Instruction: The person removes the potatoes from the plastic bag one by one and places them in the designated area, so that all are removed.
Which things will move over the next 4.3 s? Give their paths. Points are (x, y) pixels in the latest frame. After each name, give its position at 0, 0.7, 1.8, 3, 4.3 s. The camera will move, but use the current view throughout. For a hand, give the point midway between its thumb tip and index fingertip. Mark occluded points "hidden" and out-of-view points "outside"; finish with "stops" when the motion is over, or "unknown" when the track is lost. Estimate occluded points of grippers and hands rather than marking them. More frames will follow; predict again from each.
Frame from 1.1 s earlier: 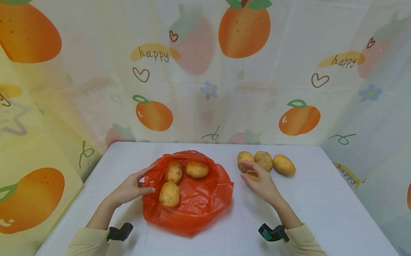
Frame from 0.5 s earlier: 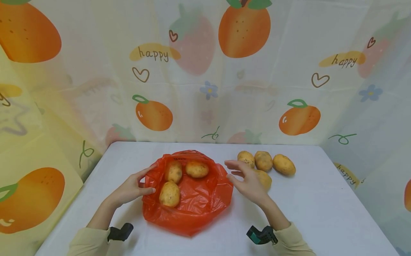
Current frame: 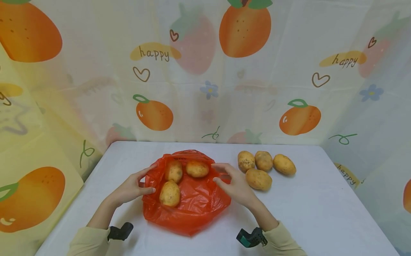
right hand: (209, 173) (196, 176) (174, 180) (165, 187) (162, 193)

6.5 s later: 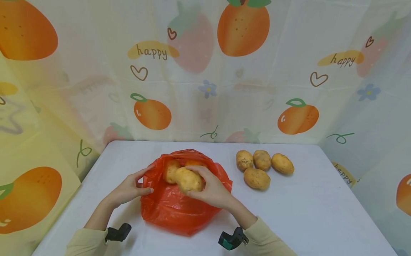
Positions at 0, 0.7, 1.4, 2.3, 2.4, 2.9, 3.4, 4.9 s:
yellow potato: (189, 181) (206, 178) (226, 174) (254, 169) (257, 169) (269, 170) (276, 173) (280, 180)
right hand: (182, 179) (202, 177) (222, 174) (250, 167) (253, 168) (265, 169) (273, 171) (278, 179)

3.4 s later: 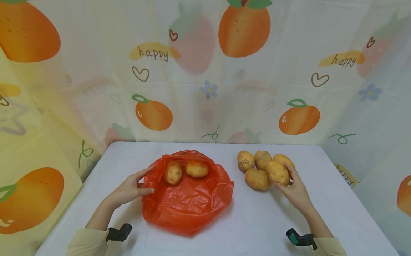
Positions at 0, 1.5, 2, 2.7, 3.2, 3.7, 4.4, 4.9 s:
yellow potato: (277, 174) (282, 181) stops
right hand: (275, 172) (279, 179) (278, 178) (277, 177) (280, 176) (279, 173) (268, 169) (257, 167)

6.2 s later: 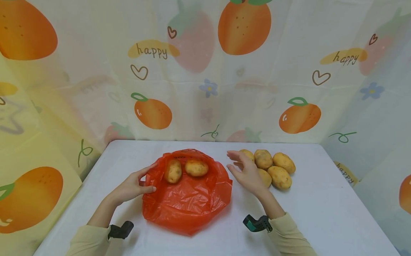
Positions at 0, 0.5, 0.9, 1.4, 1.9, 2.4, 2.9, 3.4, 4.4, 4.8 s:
right hand: (223, 159) (208, 159) (199, 158) (192, 159) (192, 160) (193, 163) stops

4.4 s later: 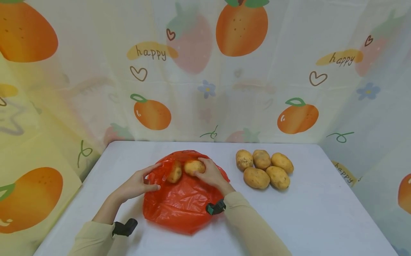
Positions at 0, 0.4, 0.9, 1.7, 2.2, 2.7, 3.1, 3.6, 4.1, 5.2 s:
yellow potato: (195, 168) (194, 168) (193, 168) (194, 167) (193, 166) (192, 163) (199, 162) (214, 163) (229, 169) (251, 186)
right hand: (192, 165) (191, 165) (191, 166) (191, 165) (190, 164) (190, 161) (196, 161) (212, 163) (228, 170) (249, 187)

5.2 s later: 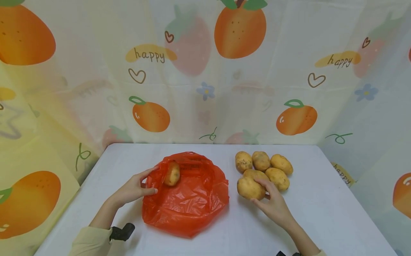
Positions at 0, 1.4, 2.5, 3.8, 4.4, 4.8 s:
yellow potato: (251, 188) (257, 198) stops
right hand: (248, 189) (254, 198) (256, 197) (226, 182) (201, 173) (186, 167)

